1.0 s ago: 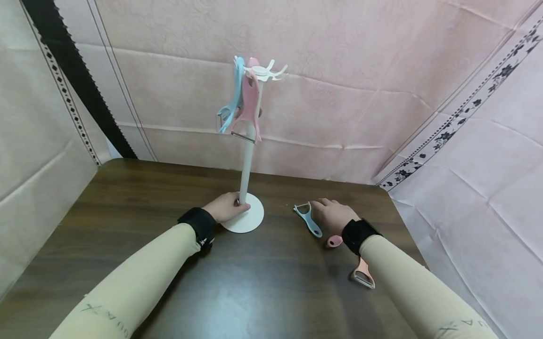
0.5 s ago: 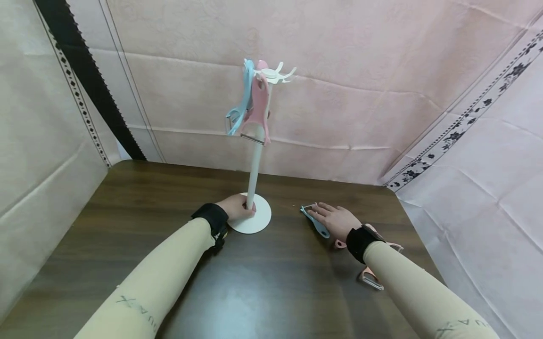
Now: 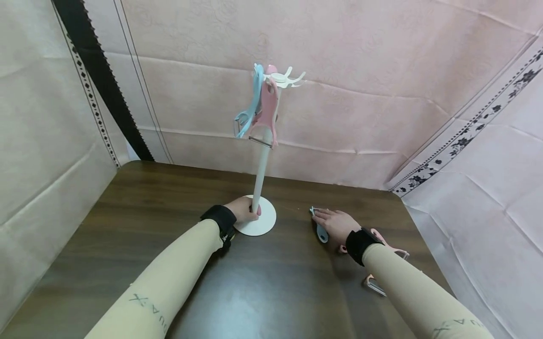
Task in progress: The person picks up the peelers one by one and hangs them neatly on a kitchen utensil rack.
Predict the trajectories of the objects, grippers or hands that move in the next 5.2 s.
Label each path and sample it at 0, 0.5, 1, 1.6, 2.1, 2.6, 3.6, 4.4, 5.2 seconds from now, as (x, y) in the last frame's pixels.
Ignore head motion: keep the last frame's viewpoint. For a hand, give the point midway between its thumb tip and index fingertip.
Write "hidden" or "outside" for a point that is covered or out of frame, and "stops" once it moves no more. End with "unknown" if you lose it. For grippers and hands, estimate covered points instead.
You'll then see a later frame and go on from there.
blue peeler: (320, 230) (308, 226) (301, 219) (300, 204) (325, 140) (321, 80) (291, 79) (294, 97) (294, 101)
right hand: (319, 222) (316, 222) (315, 223) (311, 210) (328, 153) (317, 100) (294, 104) (288, 117) (291, 119)

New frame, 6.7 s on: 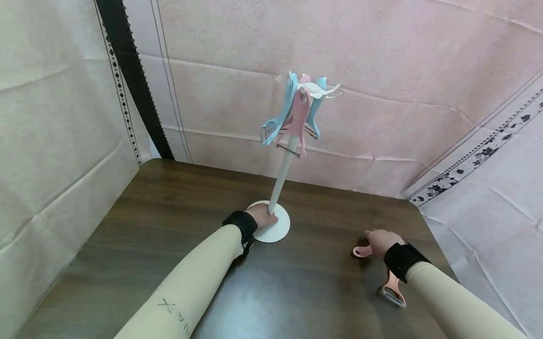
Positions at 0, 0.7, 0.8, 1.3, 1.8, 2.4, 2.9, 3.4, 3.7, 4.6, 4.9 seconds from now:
pink peeler: (365, 250) (361, 244) (360, 243) (358, 242) (356, 237) (352, 200) (355, 158) (351, 154) (350, 153) (345, 159) (344, 161)
right hand: (361, 246) (370, 250) (369, 250) (365, 247) (367, 248) (356, 210) (357, 169) (355, 165) (354, 164) (348, 169) (346, 169)

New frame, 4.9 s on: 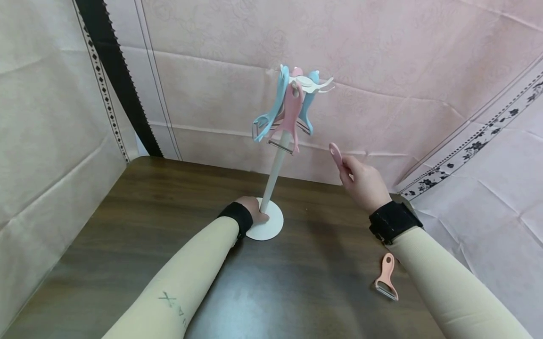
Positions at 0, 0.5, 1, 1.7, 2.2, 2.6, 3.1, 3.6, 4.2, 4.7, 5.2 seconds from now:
pink peeler: (338, 158) (338, 152) (339, 149) (341, 111) (334, 95) (332, 97) (330, 102) (328, 104) (326, 102) (319, 101) (317, 104)
right hand: (340, 166) (341, 162) (342, 158) (339, 123) (333, 106) (331, 108) (332, 114) (329, 117) (326, 115) (320, 115) (315, 120)

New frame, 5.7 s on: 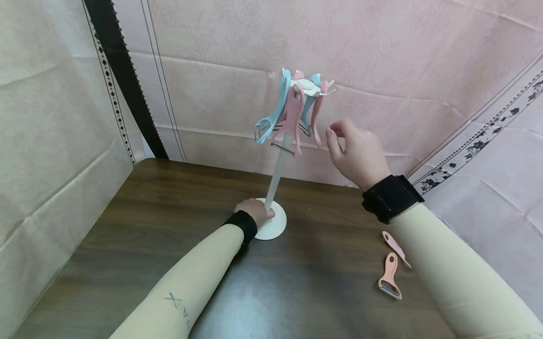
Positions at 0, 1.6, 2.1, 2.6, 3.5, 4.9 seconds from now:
orange peeler: (389, 276) hidden hidden hidden (361, 241) (345, 173)

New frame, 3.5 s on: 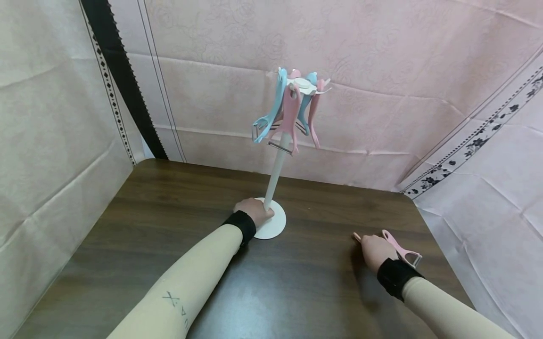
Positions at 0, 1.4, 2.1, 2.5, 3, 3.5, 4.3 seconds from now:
orange peeler: (359, 239) (341, 171) (339, 153) (338, 142) (341, 121) (339, 106) (333, 100)
right hand: (366, 248) (340, 182) (336, 158) (336, 148) (338, 129) (337, 117) (331, 113)

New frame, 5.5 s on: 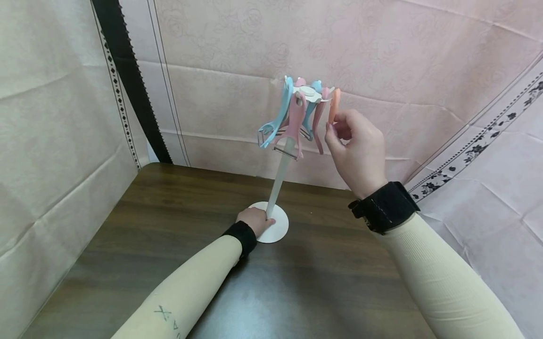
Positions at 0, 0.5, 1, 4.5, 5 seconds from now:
orange peeler: (333, 107) (324, 109) (317, 123) stops
right hand: (328, 125) (321, 128) (332, 130) (394, 255) (389, 245)

